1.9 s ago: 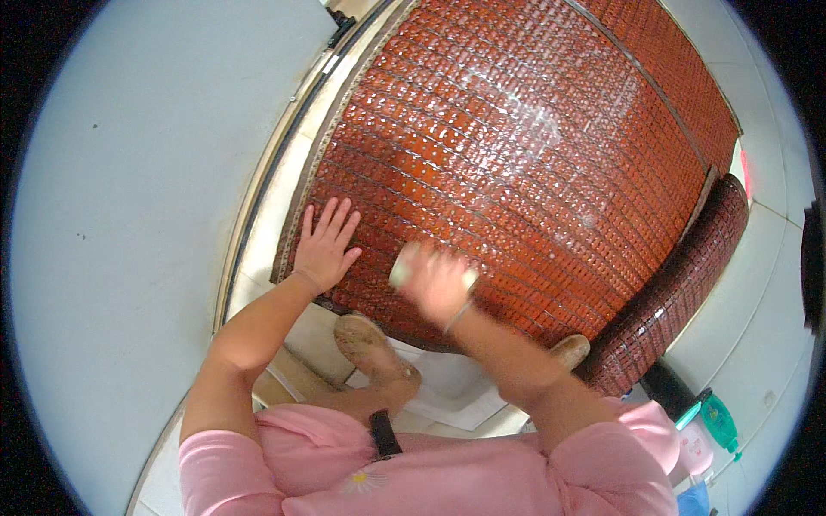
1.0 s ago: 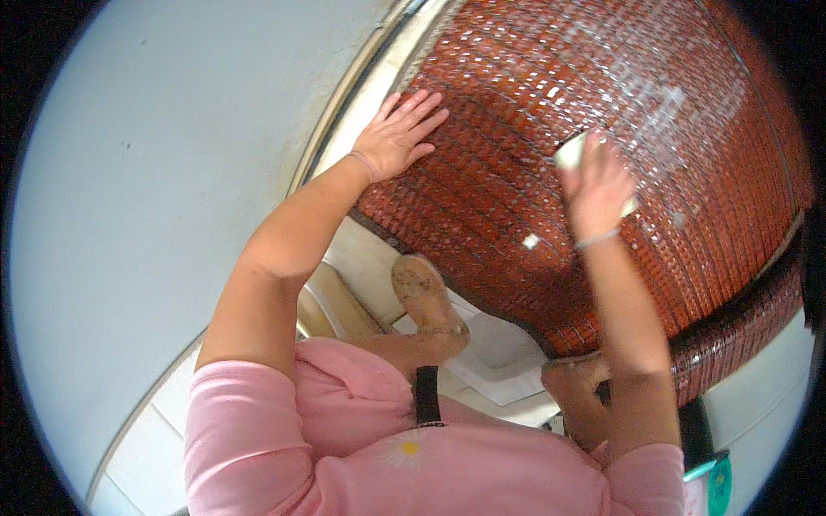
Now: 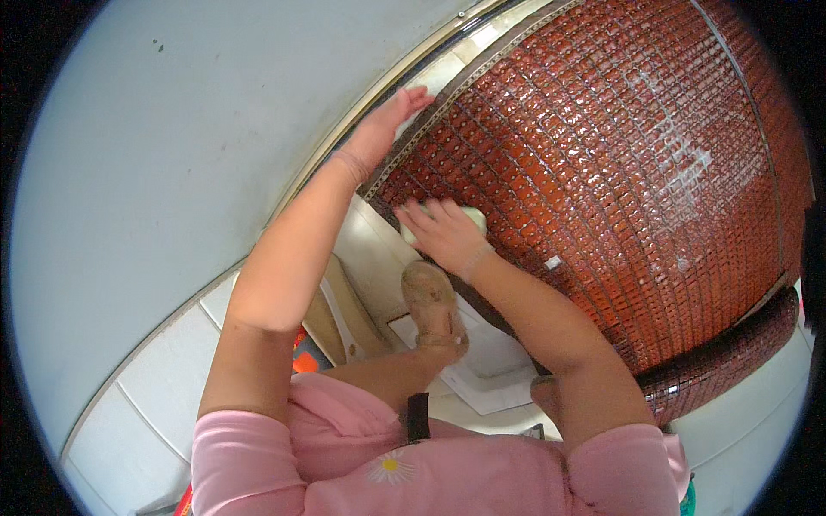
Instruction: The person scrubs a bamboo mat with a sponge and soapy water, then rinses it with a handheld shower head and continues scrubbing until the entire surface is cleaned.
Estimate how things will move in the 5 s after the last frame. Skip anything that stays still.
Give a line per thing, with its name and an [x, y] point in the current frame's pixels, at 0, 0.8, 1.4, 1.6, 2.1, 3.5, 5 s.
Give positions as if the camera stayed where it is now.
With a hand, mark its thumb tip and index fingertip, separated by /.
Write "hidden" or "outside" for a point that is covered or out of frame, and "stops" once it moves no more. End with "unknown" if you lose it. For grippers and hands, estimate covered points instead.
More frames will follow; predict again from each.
white scrub brush with green bristles: [443, 224] [580, 248] [674, 259] [744, 234] [717, 194] [516, 110] [673, 298]
left hand: [403, 88]/[425, 89] [510, 199]/[524, 159] [643, 172]/[650, 129] [652, 179]/[662, 140] [603, 186]/[626, 157] [435, 64]/[465, 79] [645, 189]/[650, 142]
right hand: [424, 243]/[408, 212] [558, 253]/[561, 224] [651, 250]/[682, 228] [726, 207]/[751, 208] [693, 167]/[724, 165] [470, 110]/[478, 82] [653, 287]/[678, 268]

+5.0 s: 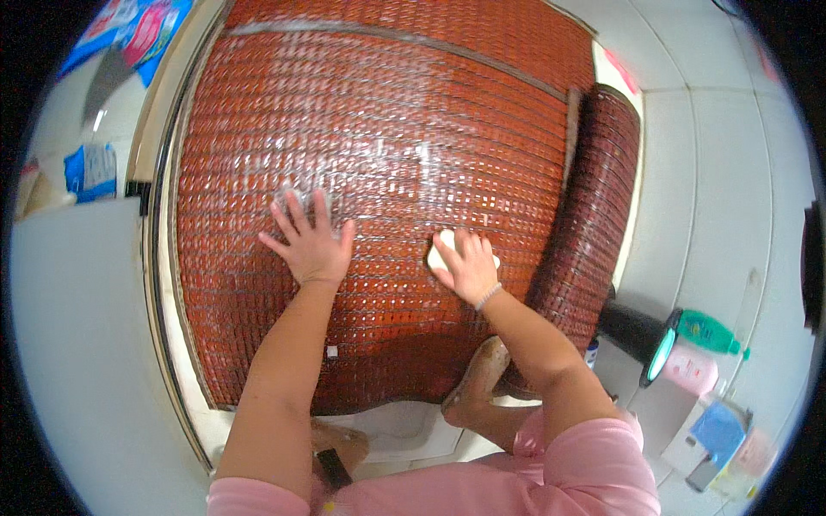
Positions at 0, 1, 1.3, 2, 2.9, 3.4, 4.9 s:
white scrub brush with green bristles: [462, 255] [647, 353] [667, 343] [506, 104] [452, 185] [507, 206] [499, 166]
left hand: [347, 223]/[314, 190] [318, 221]/[309, 185] [318, 224]/[301, 187] [390, 231]/[319, 186] [395, 238]/[318, 198] [390, 242]/[314, 199] [410, 214]/[396, 171]
right hand: [437, 268]/[437, 234] [651, 337]/[652, 343] [679, 327]/[669, 319] [475, 109]/[489, 90] [438, 194]/[431, 176] [490, 209]/[490, 185] [474, 170]/[486, 150]

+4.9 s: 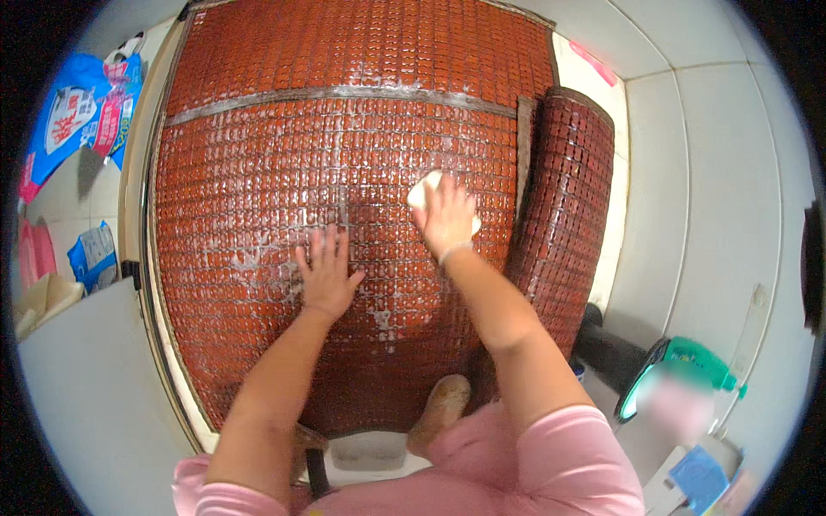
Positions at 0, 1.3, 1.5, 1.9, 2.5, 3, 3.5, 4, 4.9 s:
white scrub brush with green bristles: [443, 204] [637, 387] [643, 393] [610, 346] [514, 146] [517, 128] [513, 116] [415, 134] [279, 285]
right hand: [414, 213]/[428, 189] [651, 366]/[660, 369] [644, 360]/[644, 363] [606, 330]/[623, 323] [484, 140]/[511, 124] [492, 122]/[513, 108] [484, 111]/[506, 97] [380, 148]/[397, 121] [263, 297]/[248, 266]

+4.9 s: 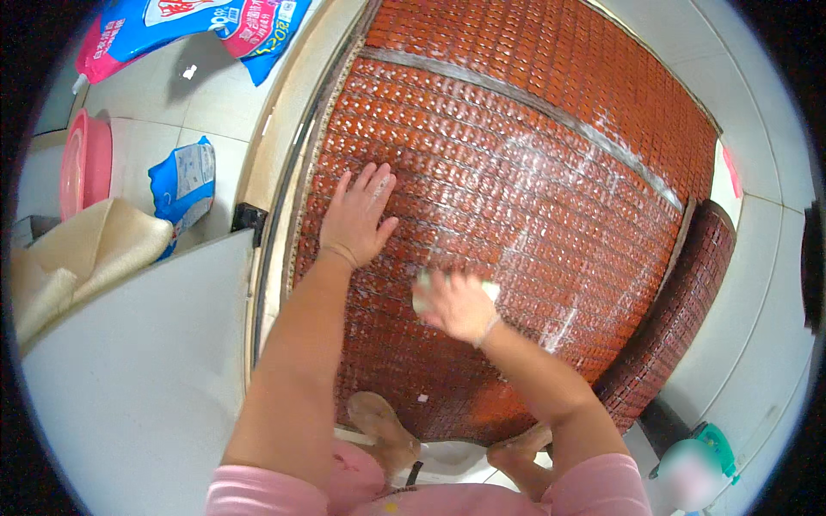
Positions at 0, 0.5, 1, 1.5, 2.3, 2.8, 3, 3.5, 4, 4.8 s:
white scrub brush with green bristles: [454, 293] [458, 211] [373, 88] [416, 36] [415, 17] [427, 25] outside [589, 49] [591, 91] [523, 51]
left hand: [386, 212]/[378, 170] [380, 202]/[361, 166] [383, 208]/[365, 173] [388, 209]/[365, 175] [416, 75]/[367, 63] [404, 78]/[363, 64] [412, 71]/[371, 56] [406, 76]/[367, 56] [394, 68]/[369, 47] [455, 62]/[432, 34]
right hand: [427, 298]/[422, 261] [425, 215]/[437, 175] [343, 103]/[350, 69] [385, 49]/[390, 18] [398, 24]/[399, 8] [409, 30]/[405, 19] outside [560, 28]/[579, 38] [560, 67]/[577, 70] [490, 49]/[499, 32]

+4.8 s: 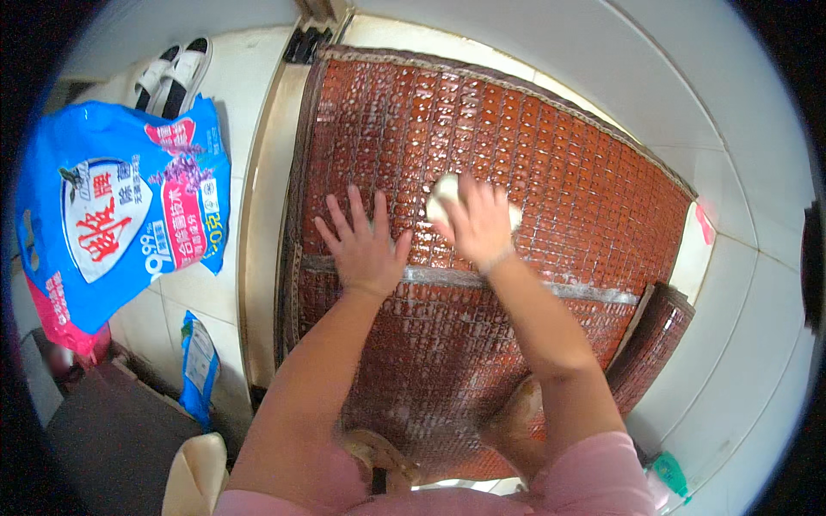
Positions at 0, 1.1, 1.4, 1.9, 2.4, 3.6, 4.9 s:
white scrub brush with green bristles: [472, 209] [420, 212] [415, 67] [386, 75] [553, 113] [528, 160] [570, 286]
left hand: [400, 232]/[372, 194] [368, 249]/[337, 219] [364, 254]/[333, 224] [361, 254]/[329, 223] [356, 251]/[324, 220] [446, 232]/[411, 201] [429, 225]/[399, 193]
right hand: [435, 211]/[445, 184] [395, 213]/[393, 199] [389, 71]/[392, 67] [363, 91]/[366, 85] [532, 113]/[536, 105] [513, 161]/[512, 149] [561, 273]/[569, 266]

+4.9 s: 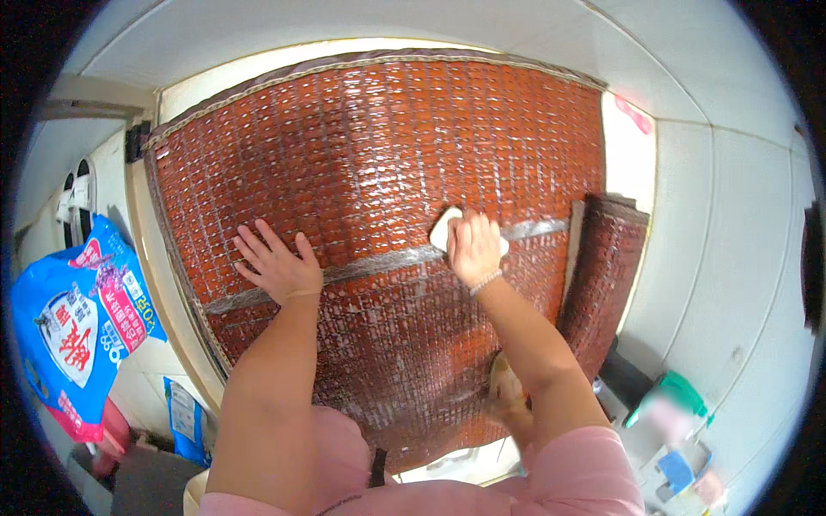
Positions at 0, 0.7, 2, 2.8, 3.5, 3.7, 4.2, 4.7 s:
white scrub brush with green bristles: [466, 236] [631, 415] [492, 214] [418, 91] [461, 184] [484, 111] [508, 153] [524, 187]
left hand: [296, 233]/[257, 219] [265, 206]/[231, 195] [351, 220]/[308, 232] unknown
right hand: [451, 226]/[456, 217] [633, 400]/[644, 403] [465, 220]/[471, 183] [397, 119]/[386, 93] [435, 196]/[417, 174] [466, 129]/[454, 104] [486, 174]/[478, 148] [509, 199]/[512, 170]

